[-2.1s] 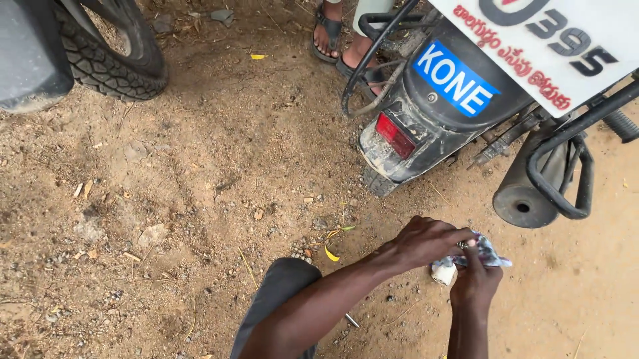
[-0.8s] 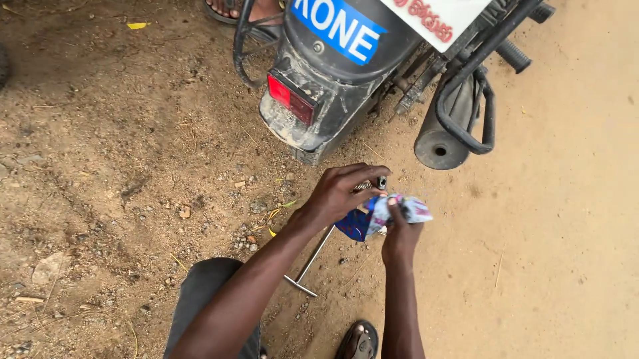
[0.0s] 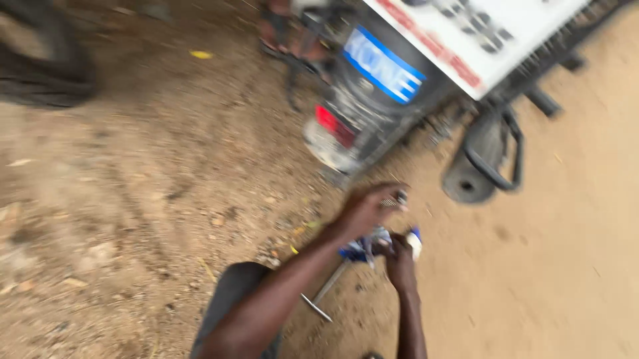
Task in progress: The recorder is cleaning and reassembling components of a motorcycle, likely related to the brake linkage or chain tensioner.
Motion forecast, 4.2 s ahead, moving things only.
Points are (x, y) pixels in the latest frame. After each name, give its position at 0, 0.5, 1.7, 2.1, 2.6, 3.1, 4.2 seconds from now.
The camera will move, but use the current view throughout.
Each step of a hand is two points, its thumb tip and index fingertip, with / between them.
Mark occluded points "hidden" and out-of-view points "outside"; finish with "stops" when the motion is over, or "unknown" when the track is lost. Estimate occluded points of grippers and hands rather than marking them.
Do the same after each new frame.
blue patterned cloth rag: (365, 245) (344, 235) stops
small metal coil spring: (388, 202) (389, 194) (396, 197) (384, 191) (373, 182) (373, 182) (376, 188)
small metal barrel pin: (401, 197) (398, 187) (410, 192) (401, 186) (389, 176) (386, 175) hidden
left hand: (403, 209)/(405, 188) (399, 198)/(403, 177) (412, 206)/(412, 181) (405, 202)/(402, 175) (392, 189)/(392, 164) (389, 188)/(389, 164) (386, 191)/(386, 167)
right hand: (384, 242)/(387, 234) (416, 194)/(410, 186) (419, 197)/(416, 183) (410, 186)/(407, 171) (395, 172)/(393, 160) (394, 171)/(389, 160) (399, 174)/(394, 159)

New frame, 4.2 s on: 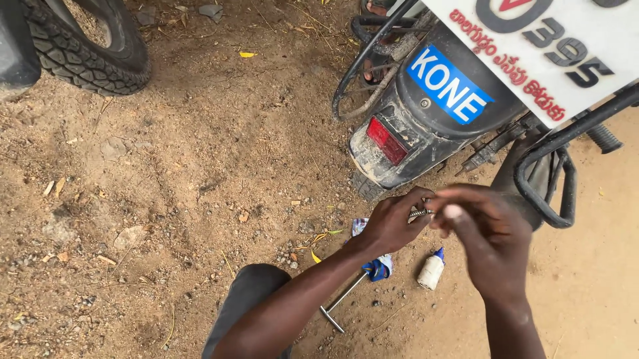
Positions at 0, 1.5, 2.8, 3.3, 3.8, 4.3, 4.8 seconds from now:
small metal coil spring: (417, 212) (426, 245) (422, 250) (421, 248) (425, 262) (427, 245) (431, 246)
small metal barrel pin: hidden (446, 251) (441, 255) (440, 253) (439, 263) (448, 260) (452, 261)
green-handled screwdriver with yellow shaft: hidden (514, 346) (504, 334) (497, 330) (511, 328) (497, 316) (500, 320)
left hand: (427, 217)/(431, 194) (443, 264)/(455, 247) (434, 265)/(452, 251) (433, 262)/(450, 246) (431, 267)/(451, 257) (449, 275)/(453, 256) (453, 275)/(457, 258)
right hand: (455, 206)/(451, 191) (490, 326)/(493, 298) (479, 302)/(474, 283) (475, 300)/(469, 280) (479, 300)/(475, 277) (465, 292)/(470, 283) (478, 302)/(475, 280)

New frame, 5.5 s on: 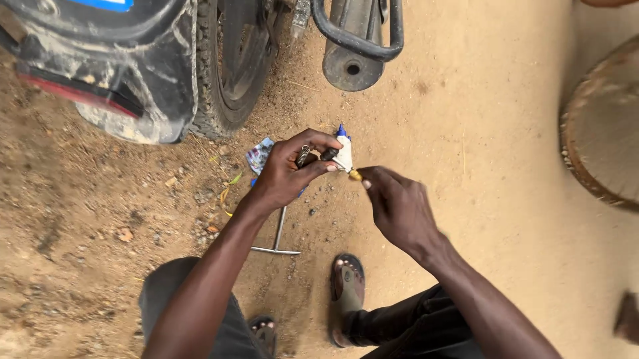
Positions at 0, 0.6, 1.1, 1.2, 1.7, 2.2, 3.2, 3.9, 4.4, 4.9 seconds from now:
small metal coil spring: (303, 157) (318, 159) (343, 170) (340, 173) (305, 150) (295, 145) (294, 156) (290, 154) (288, 146) (292, 153)
small metal barrel pin: (329, 154) (343, 155) (358, 166) (356, 168) (331, 142) (324, 138) (325, 154) (321, 149) (313, 138) (324, 148)
green-handled screwdriver with yellow shaft: (367, 182) (381, 173) (388, 170) (385, 173) (393, 178) (390, 168) (413, 194) (420, 180) (376, 172) (375, 175)
left hand: (336, 168)/(338, 146) (355, 174)/(349, 145) (363, 184)/(358, 158) (363, 184)/(359, 158) (340, 160)/(344, 139) (323, 153)/(332, 131) (331, 174)/(329, 149) (325, 169)/(325, 140) (316, 145)/(313, 124) (327, 166)/(327, 137)
right hand: (369, 183)/(359, 173) (369, 174)/(369, 158) (386, 174)/(381, 157) (385, 175)/(379, 157) (389, 179)/(372, 180) (386, 168)/(370, 167) (380, 183)/(368, 166) (396, 165)/(388, 149) (377, 132)/(362, 140) (369, 176)/(363, 167)

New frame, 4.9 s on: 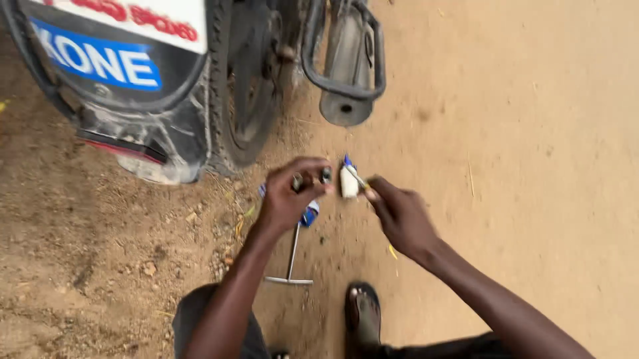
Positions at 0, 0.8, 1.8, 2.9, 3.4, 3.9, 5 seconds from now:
small metal coil spring: (298, 182) (324, 207) (335, 224) (355, 230) (305, 179) hidden (335, 213)
small metal barrel pin: (326, 176) (345, 194) (362, 214) (370, 200) (336, 161) hidden (370, 201)
green-handled screwdriver with yellow shaft: (377, 197) (433, 232) (411, 216) hidden (428, 200) (427, 200) (429, 217)
left hand: (330, 191)/(327, 167) (344, 209)/(348, 180) (372, 231)/(363, 208) (382, 209)/(364, 211) (339, 169)/(339, 178) (366, 222)/(372, 215) (371, 213)/(373, 183)
right hand: (370, 198)/(366, 190) (390, 221)/(375, 192) (382, 221)/(377, 205) (381, 209)/(381, 195) (395, 199)/(391, 182) (417, 202)/(420, 183) (415, 217)/(417, 194)

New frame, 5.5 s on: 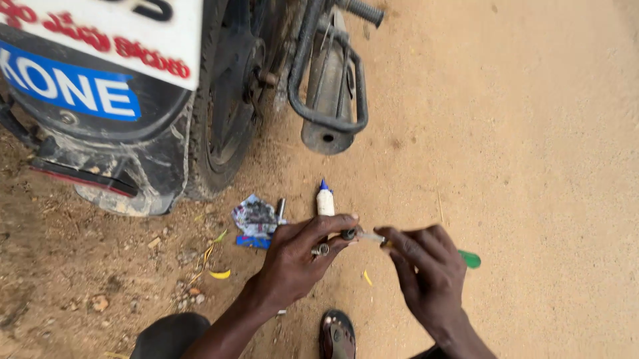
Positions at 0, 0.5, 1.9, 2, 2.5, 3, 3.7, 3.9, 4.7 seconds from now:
blue patterned cloth rag: (256, 219) (256, 219) (256, 219) (256, 219) (256, 219) (283, 220) (278, 208) (279, 207) (290, 211)
small metal coil spring: (321, 250) (297, 223) (269, 187) (264, 183) (234, 198) (242, 197) (268, 212) (260, 200) (264, 202)
small metal barrel pin: (348, 234) (343, 221) hidden hidden hidden hidden hidden hidden hidden
green-handled screwdriver with yellow shaft: (417, 248) (414, 252) (350, 187) (333, 201) (323, 255) (317, 261) stops
left hand: (348, 243)/(354, 217) (335, 223)/(337, 214) (290, 179)/(283, 184) (284, 176)/(275, 182) (254, 192)/(248, 199) (251, 192)/(254, 199) (289, 205)/(284, 208) (281, 196)/(276, 202) (286, 202)/(270, 193)
right hand: (387, 247)/(384, 226) (382, 251)/(380, 228) (349, 180)/(336, 173) (332, 196)/(325, 193) (290, 232)/(291, 218) (286, 208)/(288, 201) (300, 198)/(294, 199) (283, 206)/(288, 203) (302, 205)/(309, 210)

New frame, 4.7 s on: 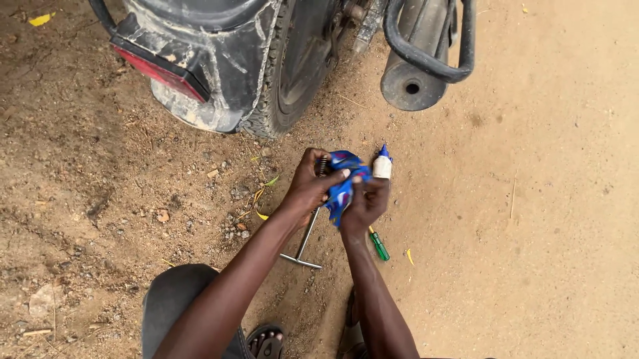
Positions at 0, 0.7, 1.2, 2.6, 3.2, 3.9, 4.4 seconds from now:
blue patterned cloth rag: (345, 179) (331, 213) stops
small metal coil spring: (323, 166) (313, 157) (323, 166) (317, 153) (304, 142) hidden hidden
small metal barrel pin: hidden hidden (343, 165) (355, 134) hidden hidden hidden
left hand: (344, 170)/(329, 158) (335, 162)/(329, 161) (348, 177)/(334, 175) (276, 123)/(325, 126) (285, 122)/(309, 113) (335, 93)/(323, 75) (326, 96)/(319, 84)
right hand: (358, 177)/(364, 183) (334, 184)/(341, 166) (342, 181)/(346, 173) (360, 141)/(354, 126) (320, 163)/(321, 155) (349, 141)/(351, 138) (350, 150)/(348, 146)

